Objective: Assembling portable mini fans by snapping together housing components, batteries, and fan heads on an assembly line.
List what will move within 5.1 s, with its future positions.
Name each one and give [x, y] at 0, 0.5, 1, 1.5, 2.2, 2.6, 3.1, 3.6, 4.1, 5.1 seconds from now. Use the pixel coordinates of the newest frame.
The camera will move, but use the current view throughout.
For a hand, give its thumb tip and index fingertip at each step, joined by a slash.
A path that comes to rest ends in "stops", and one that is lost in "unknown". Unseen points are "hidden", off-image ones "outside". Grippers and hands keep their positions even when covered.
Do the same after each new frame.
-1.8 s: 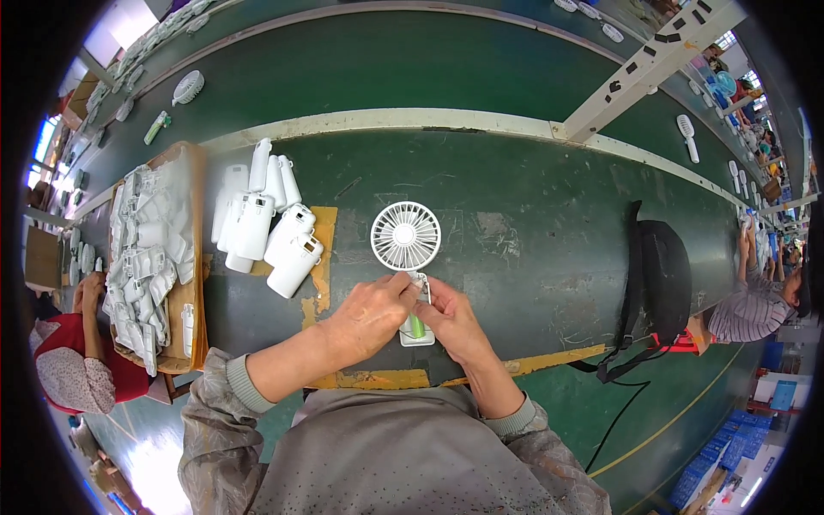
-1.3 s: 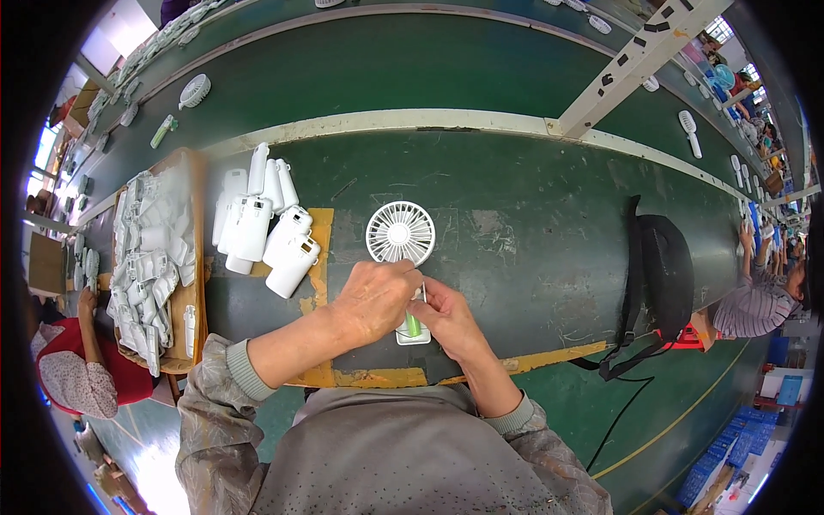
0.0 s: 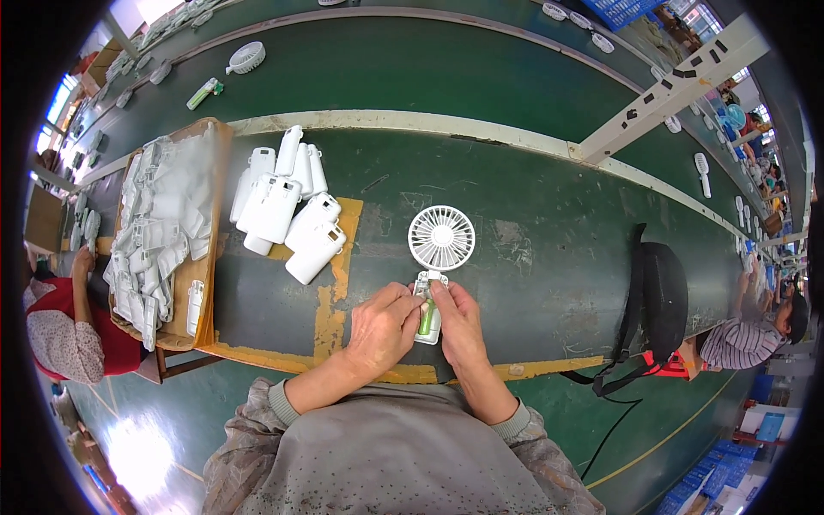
white mini fan: [436, 268] [434, 269] [438, 267] [445, 265] [456, 258] [452, 259] [446, 264] [467, 268] [471, 265] [467, 63]
white handle cover: [315, 252] [315, 252] [325, 258] [368, 283] [423, 303] [420, 303] [423, 307] [432, 306] [437, 304] [453, 77]
left hand: [415, 310]/[418, 300] [389, 312]/[400, 289] [317, 287]/[303, 256] [359, 309]/[346, 276] [416, 336]/[399, 288] [413, 338]/[396, 292] [412, 346]/[400, 296] [425, 330]/[407, 316] [430, 330]/[420, 313] [388, 80]/[386, 58]
right hand: [436, 284]/[422, 283] [441, 283]/[427, 279] [439, 282]/[423, 278] [437, 284]/[421, 279] [429, 309]/[417, 276] [425, 318]/[413, 277] [421, 303]/[417, 277] [444, 300]/[435, 273] [443, 294]/[439, 272] [442, 245]/[435, 236]

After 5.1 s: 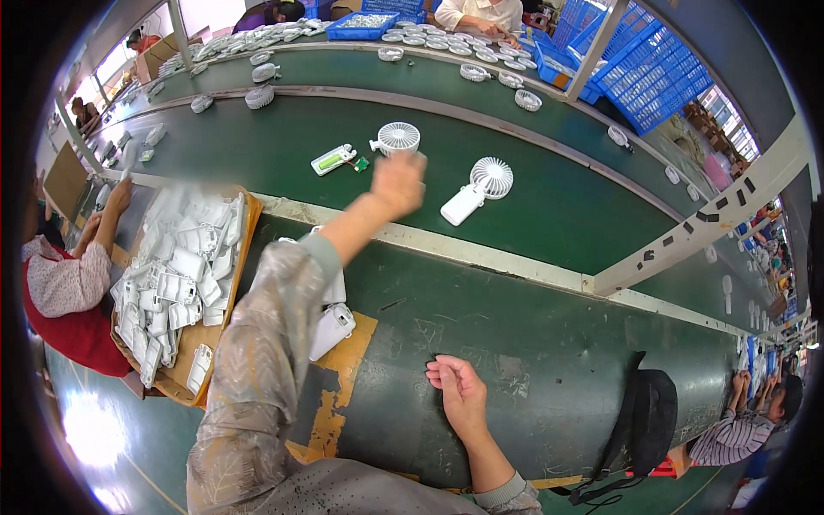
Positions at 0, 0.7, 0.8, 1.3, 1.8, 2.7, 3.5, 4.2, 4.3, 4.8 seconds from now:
white mini fan: [373, 147] [402, 216] [412, 253] [432, 379] [418, 378] [424, 412] [430, 397] stops
left hand: [417, 188]/[418, 163] [388, 246]/[382, 240] [397, 302]/[400, 286] [431, 355]/[425, 300] [403, 361]/[387, 308] [426, 398]/[413, 342] [418, 420]/[421, 409] [411, 413]/[418, 402] [414, 412]/[419, 404] [401, 409]/[402, 407]
right hand: [444, 369]/[439, 359] [440, 361]/[430, 349] [441, 357]/[425, 346] [414, 415]/[410, 406] [433, 425]/[430, 413] [421, 436]/[414, 424] [432, 409]/[416, 407] [429, 411]/[415, 406] [429, 412]/[416, 406] [445, 402]/[419, 402]

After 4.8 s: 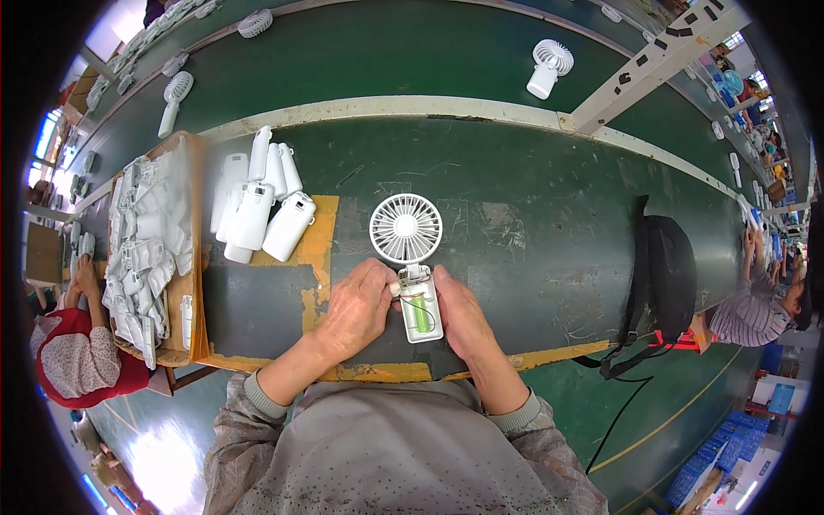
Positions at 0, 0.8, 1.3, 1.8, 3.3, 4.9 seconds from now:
left hand: [389, 288]/[388, 284] [392, 303]/[410, 276] [392, 310]/[411, 284] [395, 304]/[412, 280] [410, 312]/[410, 303] [401, 299]/[401, 285]
right hand: [436, 270]/[409, 277] [428, 279]/[410, 280] [412, 300]/[404, 277] [414, 297]/[407, 276] [423, 274]/[410, 276] [426, 269]/[416, 273]

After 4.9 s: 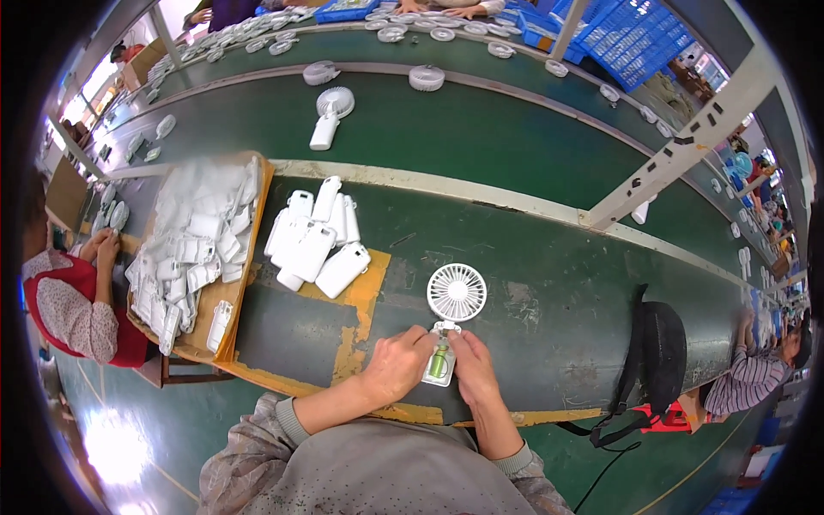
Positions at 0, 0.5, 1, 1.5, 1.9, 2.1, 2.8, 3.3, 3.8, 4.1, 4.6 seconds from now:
white mini fan: [449, 319] [451, 317] [454, 318] [456, 313] [457, 312] [453, 311] [450, 311] [449, 312] [451, 313] [464, 314] [466, 317]
white handle cover: [310, 252] [311, 250] [392, 315] [433, 348] [432, 348] [430, 348] [428, 347] [429, 347] [430, 347] [435, 348] [438, 351]
left hand: [429, 351]/[432, 339] [339, 294]/[330, 260] [386, 341]/[372, 302] [423, 380]/[415, 335] [425, 379]/[419, 337] [424, 379]/[417, 338] [419, 381]/[412, 341] [419, 383]/[412, 341] [426, 381]/[414, 344] [430, 370]/[415, 358] [432, 371]/[420, 359]
right hand: [454, 330]/[443, 333] [450, 326]/[440, 329] [450, 329]/[439, 331] [448, 346]/[433, 323] [440, 357]/[430, 324] [437, 358]/[429, 322] [436, 363]/[428, 321] [434, 364]/[428, 323] [436, 344]/[431, 325] [446, 343]/[441, 319] [447, 342]/[443, 323]

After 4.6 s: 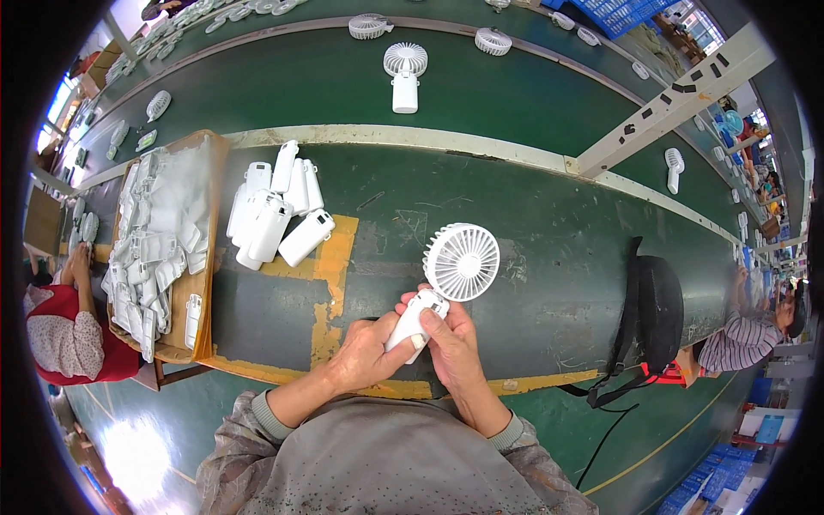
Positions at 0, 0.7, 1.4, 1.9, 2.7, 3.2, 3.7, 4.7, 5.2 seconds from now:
white mini fan: [444, 285] [375, 116] [375, 56] stops
white handle cover: [416, 324] [352, 135] [379, 76] stops
white mini fan: [153, 120] [153, 120] [153, 120] [153, 120] [153, 120] [153, 120] [187, 95] [464, 165] [517, 302]
left hand: [414, 343]/[400, 329] [349, 156]/[335, 142] [402, 150]/[402, 128] [429, 288]/[434, 266] [429, 282]/[444, 260] [256, 109]/[245, 87] [198, 133]/[195, 126] [365, 253]/[389, 226] [453, 274]/[473, 227]
right hand: [427, 311]/[422, 288] [434, 284]/[424, 271] [431, 279]/[419, 270] [430, 289]/[420, 281] [437, 281]/[427, 275] [451, 271]/[442, 262] [457, 279]/[451, 273] [425, 243]/[396, 252] [381, 310]/[376, 307]

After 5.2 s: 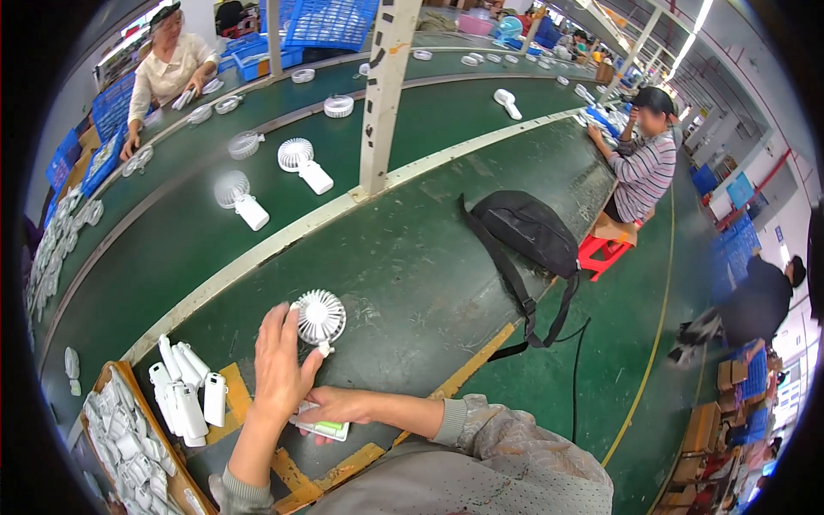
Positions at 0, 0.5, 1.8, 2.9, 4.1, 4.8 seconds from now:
white mini fan: [321, 357] [304, 368] [297, 398] [307, 405] [299, 408] [291, 394]
left hand: [316, 356]/[297, 314] [287, 367]/[259, 325] [252, 418]/[229, 381] [275, 387]/[254, 348] [268, 387]/[249, 350] [293, 368]/[269, 329]
right hand: [298, 417]/[296, 417] [345, 398]/[338, 381] [322, 379]/[325, 391] [304, 417]/[309, 427] [300, 418]/[305, 426] [320, 402]/[315, 401]

